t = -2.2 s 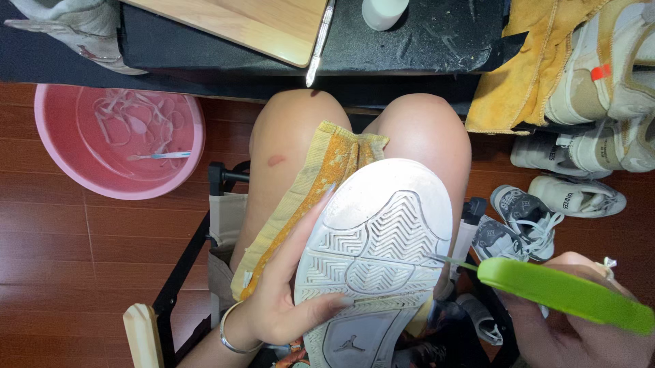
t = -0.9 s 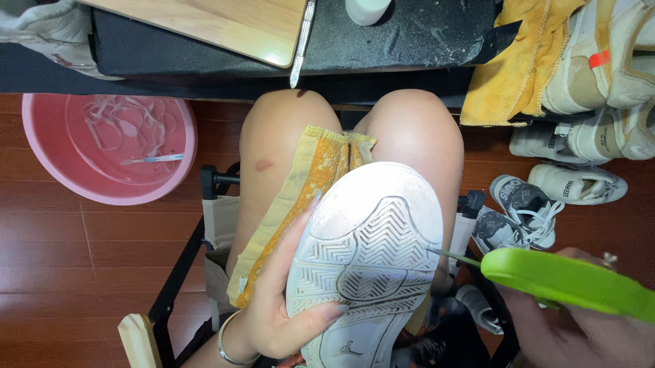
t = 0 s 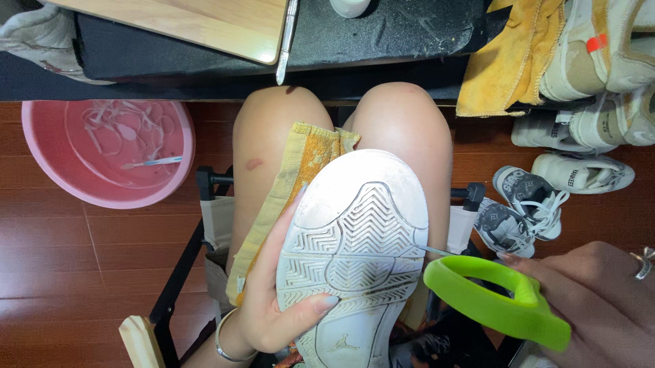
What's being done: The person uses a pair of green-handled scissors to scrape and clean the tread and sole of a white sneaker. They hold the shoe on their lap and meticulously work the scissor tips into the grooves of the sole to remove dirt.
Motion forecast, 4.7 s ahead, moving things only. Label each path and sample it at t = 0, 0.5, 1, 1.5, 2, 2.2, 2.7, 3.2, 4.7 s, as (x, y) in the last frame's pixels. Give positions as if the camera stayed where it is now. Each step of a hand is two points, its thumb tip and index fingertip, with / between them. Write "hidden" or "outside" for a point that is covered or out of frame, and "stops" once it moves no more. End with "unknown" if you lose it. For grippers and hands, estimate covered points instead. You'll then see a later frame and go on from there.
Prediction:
green-handled scissors: (496, 298) (527, 282) (541, 255) (502, 259) (485, 289) (484, 295) (494, 294) (497, 298) (510, 300)
white sneaker with herringbone sole: (353, 264) (357, 257) (351, 266) (353, 254) (360, 250) (360, 246) (361, 248) (353, 248) (359, 245)
left hand: (323, 297)/(308, 197) (329, 293)/(308, 192) (329, 299)/(303, 200) (332, 299)/(299, 198) (336, 294)/(305, 200) (332, 293)/(306, 198) (337, 295)/(307, 198) (328, 293)/(299, 199) (327, 299)/(308, 191)
right hand: (504, 313)/(511, 258) (507, 283)/(506, 259) (504, 273)/(510, 254) (488, 274)/(502, 259) (472, 314)/(472, 291) (470, 321)/(476, 301) (463, 302)/(478, 284) (515, 321)/(512, 290) (524, 291)/(514, 289)

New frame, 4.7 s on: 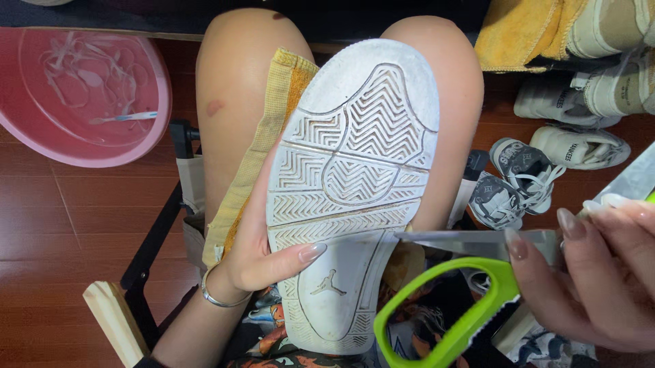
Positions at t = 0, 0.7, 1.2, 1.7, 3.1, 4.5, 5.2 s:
green-handled scissors: (512, 261) (478, 262) (506, 192) (510, 196) (477, 285) (454, 269) (460, 268)
white sneaker with herringbone sole: (351, 194) (363, 192) (363, 205) (356, 200) (336, 210) (324, 209) (324, 207)
left hand: (312, 251)/(296, 133) (317, 245)/(309, 126) (318, 248)/(317, 131) (309, 251)/(309, 127) (325, 277)/(258, 177) (318, 281)/(252, 184) (317, 274)/(252, 177)
right hand: (527, 252)/(519, 247) (531, 261)/(501, 264) (495, 186)/(490, 202) (487, 186)/(496, 193) (474, 315)/(504, 314) (443, 288)/(462, 283) (458, 299)/(479, 291)

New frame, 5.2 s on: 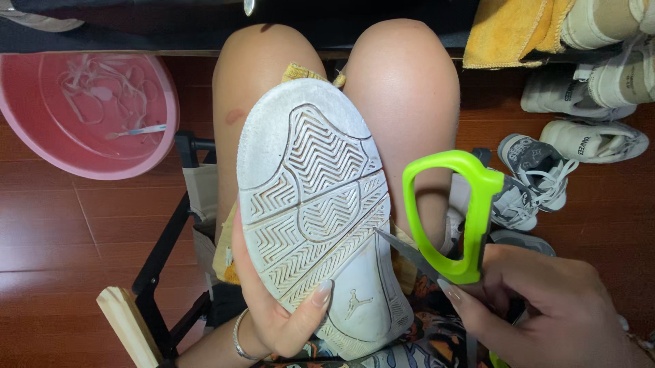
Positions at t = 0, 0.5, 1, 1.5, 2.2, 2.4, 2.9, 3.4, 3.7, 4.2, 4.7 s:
green-handled scissors: (463, 274) (523, 74) (483, 59) (512, 81) (556, 166) (503, 262) (456, 280) (458, 289) (452, 297) (412, 276) (390, 290)
white sneaker with herringbone sole: (319, 220) (316, 217) (299, 214) (296, 211) (309, 214) (316, 214) (317, 218) (319, 216) (320, 220) (332, 224) (331, 216)
left hand: (314, 284)/(250, 195) (314, 275)/(249, 189) (305, 256)/(240, 186) (305, 254)/(240, 184) (303, 273)/(249, 186) (309, 279)/(256, 184) (304, 277)/(262, 181) (306, 280)/(265, 183) (308, 285)/(255, 185) (340, 295)/(264, 205) (354, 293)/(260, 198)
right hand: (462, 304)/(482, 296) (513, 81)/(516, 88) (469, 64)/(472, 70) (501, 80)/(507, 88) (535, 178)/(541, 171) (495, 288)/(507, 274) (460, 312)/(482, 305) (461, 320)/(494, 316) (454, 327)/(493, 333) (445, 330)/(466, 324) (421, 302)/(426, 289)

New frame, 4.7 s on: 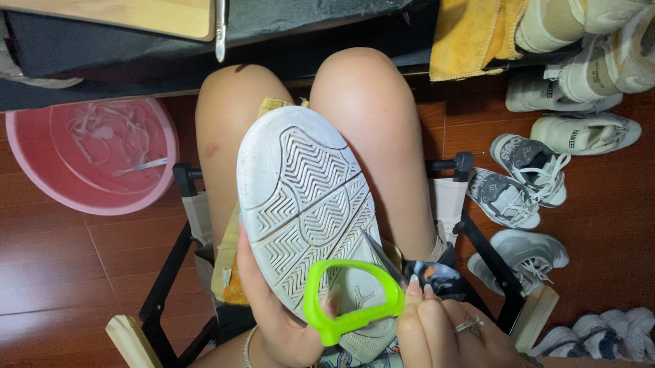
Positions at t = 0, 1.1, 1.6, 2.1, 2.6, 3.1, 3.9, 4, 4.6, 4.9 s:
green-handled scissors: (384, 291) (472, 63) (494, 28) (501, 63) (512, 241) (479, 251) (386, 241) (395, 245) (427, 235) (433, 238)
white sneaker with herringbone sole: (312, 225) (290, 218) (294, 220) (297, 222) (313, 224) (314, 223) (311, 216) stops
left hand: (338, 295)/(247, 215) (296, 271)/(222, 206) (296, 273)/(229, 202) (296, 274)/(231, 199) (290, 280)/(258, 182) (289, 283)/(263, 177) (290, 276)/(260, 169) (284, 278)/(262, 168) (300, 281)/(256, 177) (300, 281)/(256, 178)
right hand: (414, 301)/(418, 287) (460, 60)/(463, 71) (472, 48)/(486, 64) (483, 87)/(493, 99) (496, 259)/(500, 229) (466, 276)/(480, 263) (481, 261)/(426, 214) (478, 250)/(413, 206) (455, 227)/(427, 231) (481, 204)/(449, 237)

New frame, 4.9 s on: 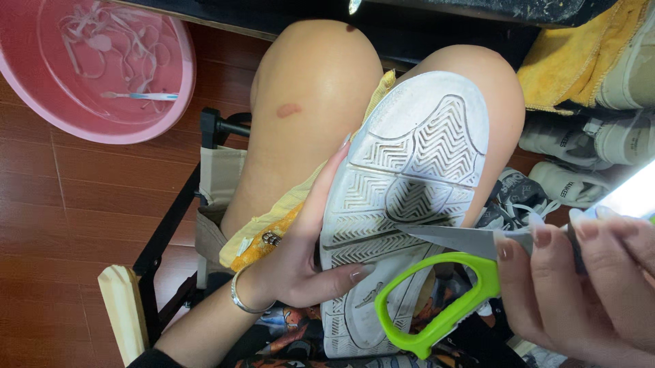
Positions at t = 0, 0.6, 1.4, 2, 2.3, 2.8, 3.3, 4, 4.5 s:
green-handled scissors: (491, 256) (500, 227) (503, 210) (510, 227) (508, 210) (489, 202) (494, 203) (497, 221) (482, 208)
white sneaker with herringbone sole: (399, 210) (394, 214) (392, 217) (390, 220) (386, 223) (387, 220) (383, 226) (383, 232) (380, 234)
left hand: (365, 270)/(340, 151) (361, 266)/(344, 147) (356, 269)/(349, 146) (355, 272)/(351, 147) (359, 268)/(353, 147) (357, 266)/(352, 146) (355, 268)/(351, 144) (355, 274)/(350, 147) (359, 276)/(350, 150)
right hand: (550, 236)/(513, 260) (523, 233)/(492, 222) (499, 192)/(487, 209) (508, 224)/(490, 224) (509, 192)/(479, 208) (489, 173)/(476, 193) (486, 185)/(474, 204) (502, 194)/(484, 216) (492, 177)/(467, 202)

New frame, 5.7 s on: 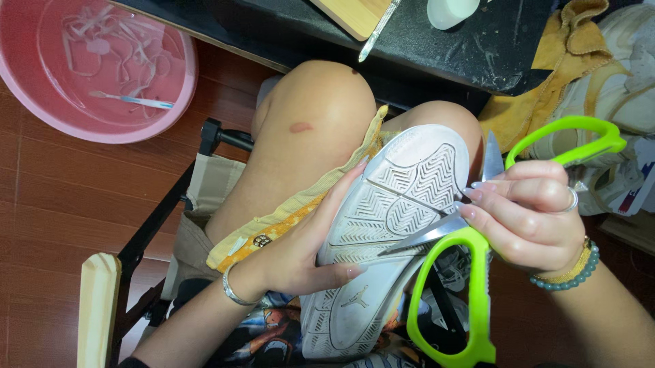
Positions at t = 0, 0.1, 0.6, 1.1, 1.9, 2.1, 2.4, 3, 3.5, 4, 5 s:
green-handled scissors: (471, 220) (471, 221) (558, 227) (501, 122) (514, 127) (504, 128) (512, 164) (483, 261) (521, 275) (509, 282) (548, 303)
white sneaker with herringbone sole: (381, 237) (381, 236) (383, 227) (374, 222) (361, 216) (360, 218) (396, 218) (512, 240) stops
left hand: (361, 272)/(359, 164) (360, 272)/(358, 165) (350, 267)/(345, 164) (336, 272)/(315, 176) (325, 270)/(304, 175) (324, 271)/(303, 176) (363, 268)/(298, 169) (468, 301)/(530, 229) (471, 354)/(521, 235) outside/(553, 277) (451, 363)/(539, 258)
right hand: (465, 210)/(462, 209) (466, 211)/(463, 217) (515, 188)/(532, 183) (493, 124)/(494, 131) (501, 135)/(507, 140) (490, 136)/(496, 143) (499, 168)/(508, 176) (479, 277)/(478, 263) (501, 287)/(514, 271) (505, 274)/(528, 274) (545, 272)/(571, 291)

